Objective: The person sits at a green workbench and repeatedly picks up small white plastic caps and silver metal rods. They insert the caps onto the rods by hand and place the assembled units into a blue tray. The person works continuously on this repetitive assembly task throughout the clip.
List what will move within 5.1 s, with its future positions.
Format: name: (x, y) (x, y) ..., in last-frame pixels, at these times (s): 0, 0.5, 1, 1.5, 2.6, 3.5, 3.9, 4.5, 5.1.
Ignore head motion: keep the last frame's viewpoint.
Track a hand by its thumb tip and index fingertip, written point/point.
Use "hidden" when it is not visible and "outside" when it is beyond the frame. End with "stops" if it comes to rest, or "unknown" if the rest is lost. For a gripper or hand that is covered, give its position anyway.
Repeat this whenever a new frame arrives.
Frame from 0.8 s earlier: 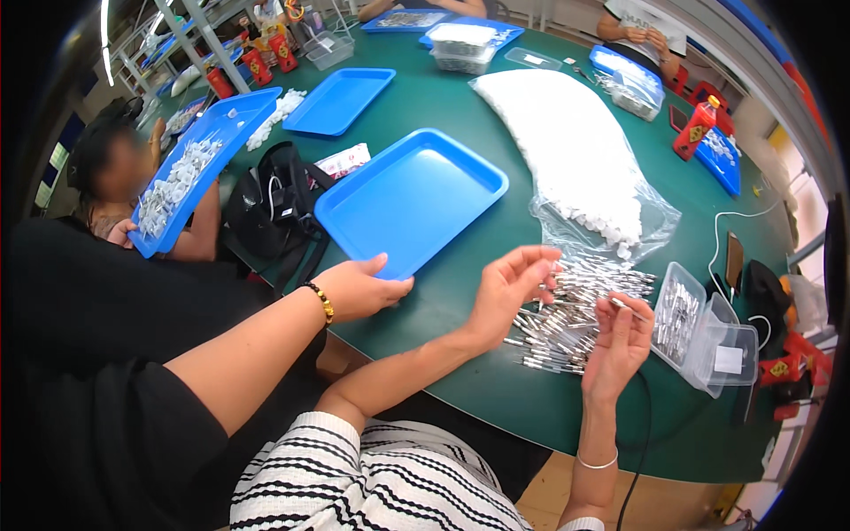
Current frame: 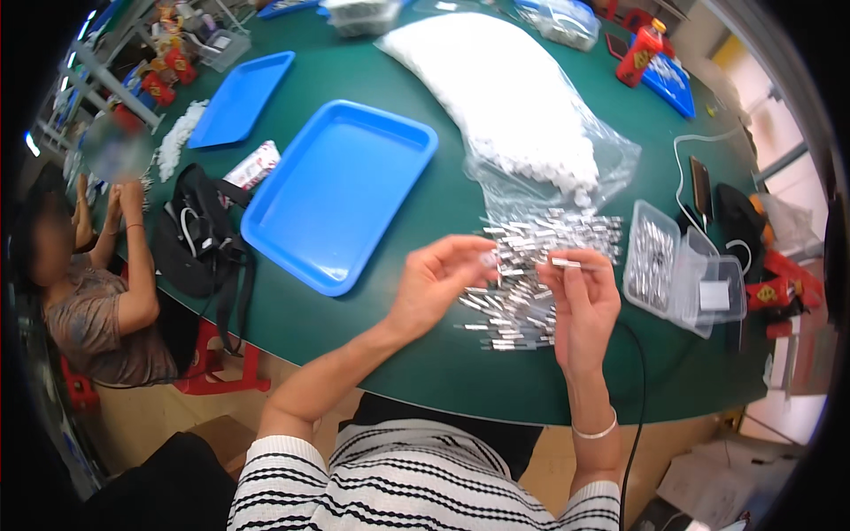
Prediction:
small white plastic cap: (490, 259) (489, 253) (501, 268) (104, 155) (328, 118) (366, 175) (352, 143) hidden hidden
silver metal rod: (571, 264) (537, 256) (537, 264) (573, 266) (575, 259) (568, 260) stops
left hand: (482, 264)/(491, 243) (481, 260)/(484, 242) (497, 269)/(505, 253) (118, 170)/(86, 154) (315, 120)/(308, 100) (356, 172)/(346, 144) (347, 141)/(327, 108) (399, 192)/(405, 156) (392, 229)/(391, 204)
right hand: (578, 269)/(575, 254) (541, 257)/(535, 248) (542, 263)/(538, 256) (578, 266)/(573, 258) (580, 258)/(571, 248) stops

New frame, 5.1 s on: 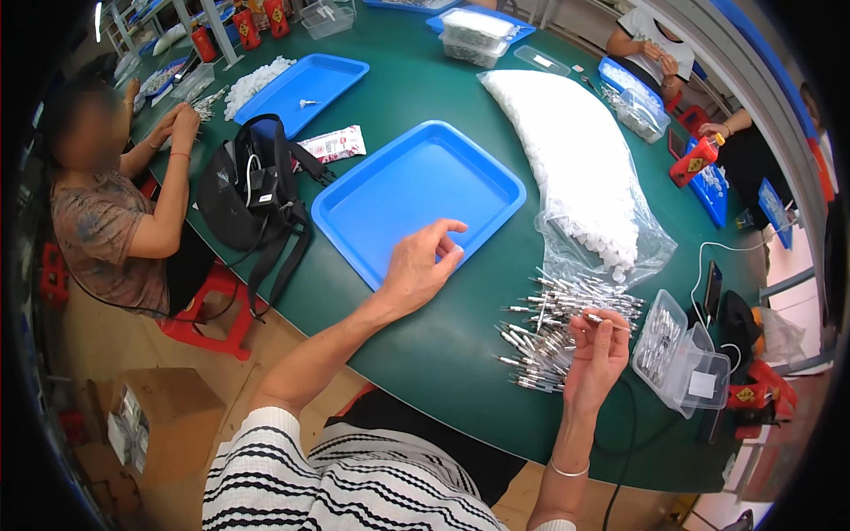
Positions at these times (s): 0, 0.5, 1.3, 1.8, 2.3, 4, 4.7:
left hand: (457, 251)/(462, 228) (425, 232)/(438, 208) (397, 227)/(404, 206) (439, 217)/(446, 203) (440, 219)/(445, 209) (395, 42)/outside (482, 246)/(496, 236)

